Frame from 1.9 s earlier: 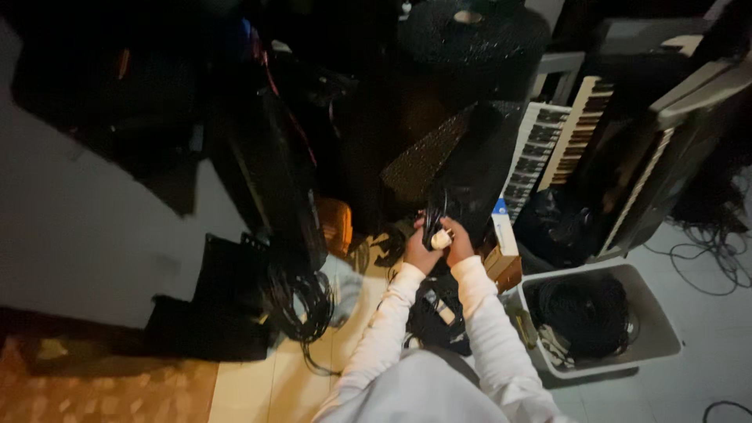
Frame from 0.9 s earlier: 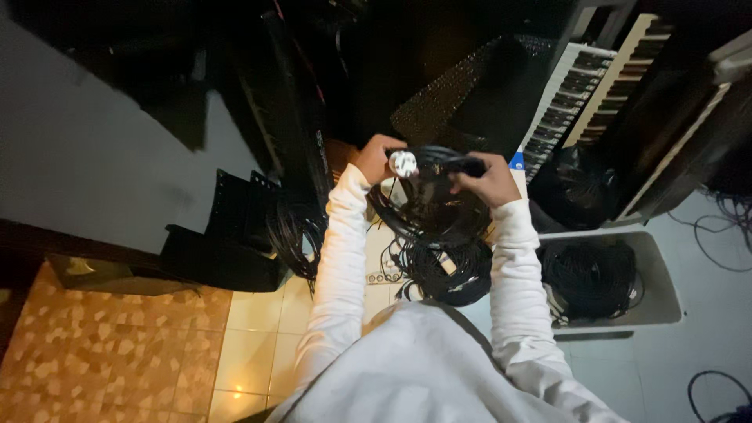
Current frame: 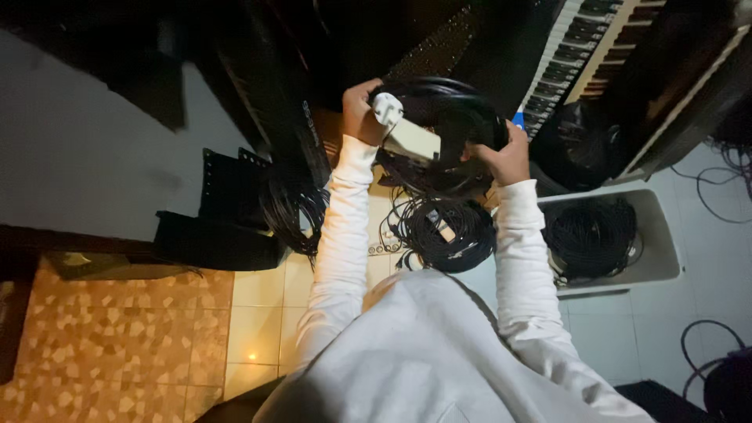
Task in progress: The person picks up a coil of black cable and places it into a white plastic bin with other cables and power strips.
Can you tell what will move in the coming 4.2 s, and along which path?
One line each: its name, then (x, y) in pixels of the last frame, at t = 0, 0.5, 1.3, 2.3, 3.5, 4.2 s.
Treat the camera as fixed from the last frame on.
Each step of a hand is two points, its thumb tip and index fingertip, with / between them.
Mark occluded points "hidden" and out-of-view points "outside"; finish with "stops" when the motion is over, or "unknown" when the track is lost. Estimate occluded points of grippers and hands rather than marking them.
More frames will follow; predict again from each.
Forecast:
coiled black extension cord with white plug and power strip: (438, 136) (444, 131) (466, 138) (545, 189) outside outside
left hand: (397, 103)/(391, 93) (389, 98)/(386, 93) (402, 121)/(400, 117) (480, 157)/(478, 155) (661, 406)/(678, 401) outside
right hand: (471, 146)/(474, 132) (473, 146)/(487, 127) (506, 156)/(502, 125) (599, 219)/(611, 210) outside outside

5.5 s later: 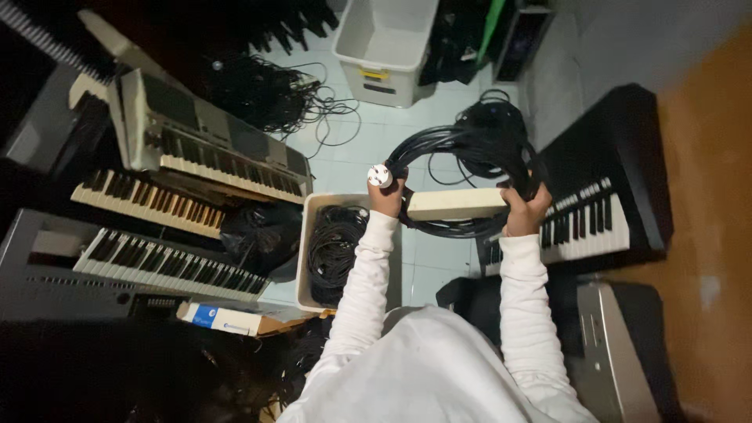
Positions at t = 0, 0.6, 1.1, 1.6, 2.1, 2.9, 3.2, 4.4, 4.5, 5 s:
coiled black extension cord with white plug and power strip: (462, 182) (397, 175) (295, 190) (195, 222) (180, 316) (248, 297) (270, 297) (319, 292) stops
left hand: (407, 172)/(402, 167) (346, 166)/(342, 163) (243, 191)/(226, 183) (161, 256)/(142, 257) (187, 362)/(183, 358) (236, 335)/(234, 335) (261, 333)/(253, 335) (324, 319)/(320, 328) (318, 318)/(313, 326) (310, 318)/(303, 331)
right hand: (505, 192)/(514, 179) (444, 181)/(451, 161) (338, 184)/(338, 167) (222, 190)/(214, 178) (175, 275)/(163, 270) (255, 261)/(242, 253) (275, 265)/(261, 257) (323, 273)/(316, 268) (321, 272)/(313, 267) (321, 265)/(315, 263)

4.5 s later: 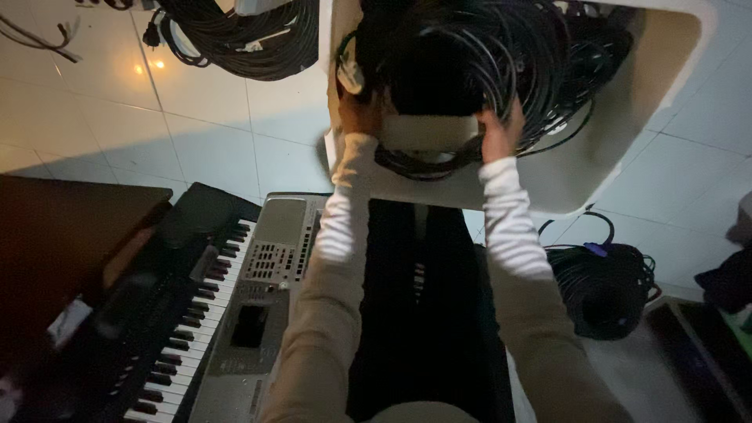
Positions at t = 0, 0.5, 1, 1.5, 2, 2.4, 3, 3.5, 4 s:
coiled black extension cord with white plug and power strip: (432, 94) (427, 76) (431, 71) (432, 69) (433, 72) (423, 72) (413, 110) stops
left hand: (380, 90)/(362, 77) (378, 72)/(351, 56) (418, 110)/(372, 76) (417, 105)/(372, 73) (414, 110)/(367, 76) (408, 107)/(359, 80) (414, 109)/(412, 112) (456, 248)/(456, 229) unknown
right hand: (486, 113)/(495, 90) (481, 84)/(486, 68) (475, 67)/(522, 51) (459, 60)/(495, 24) (442, 105)/(508, 69) (445, 94)/(494, 67) (492, 128)/(477, 136) (557, 283)/(531, 258) unknown

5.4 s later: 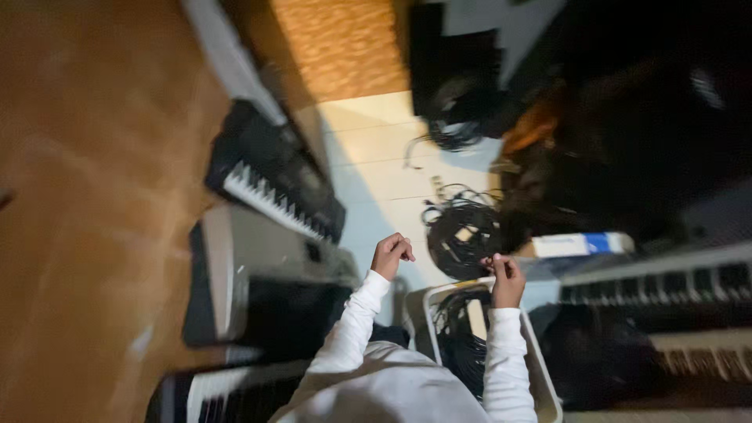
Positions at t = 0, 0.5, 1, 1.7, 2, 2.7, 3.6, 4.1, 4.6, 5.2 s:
left hand: (407, 240)/(406, 251) (325, 237)/(329, 239) (319, 195)/(314, 212) (300, 173)/(304, 175) (304, 161)/(305, 171) (290, 108)/(293, 113) (299, 40)/(300, 48) (334, 26)/(335, 36) outside outside
right hand: (499, 255)/(494, 260) (404, 225)/(401, 232) (385, 196)/(383, 200) (366, 169)/(366, 173) (373, 162)/(371, 166) (353, 90)/(352, 97) (352, 37)/(350, 46) (385, 21)/(382, 29) outside outside

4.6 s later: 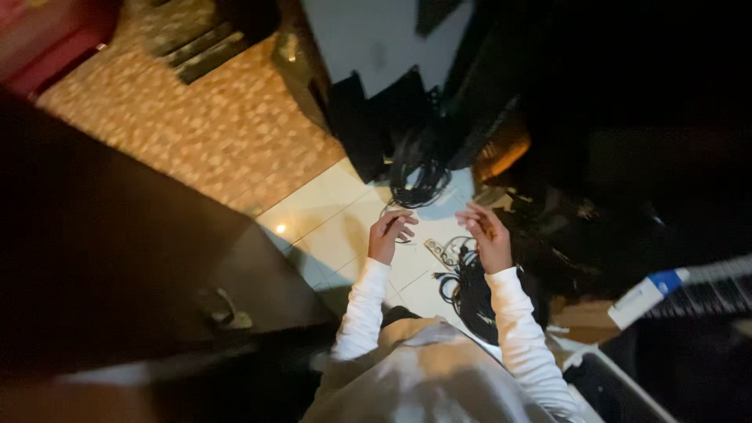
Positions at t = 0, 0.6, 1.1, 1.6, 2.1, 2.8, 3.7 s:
left hand: (401, 222)/(409, 214) (522, 207)/(542, 174) (562, 163)/(596, 185) (533, 249)/(568, 226) (468, 202)/(459, 209) (436, 251)/(446, 244) (452, 305)/(461, 298)
right hand: (470, 223)/(468, 208) (573, 196)/(545, 168) (573, 192)/(601, 171) (602, 236)/(569, 195) (518, 240)/(513, 241) (469, 286)/(481, 282) (480, 336)/(490, 337)

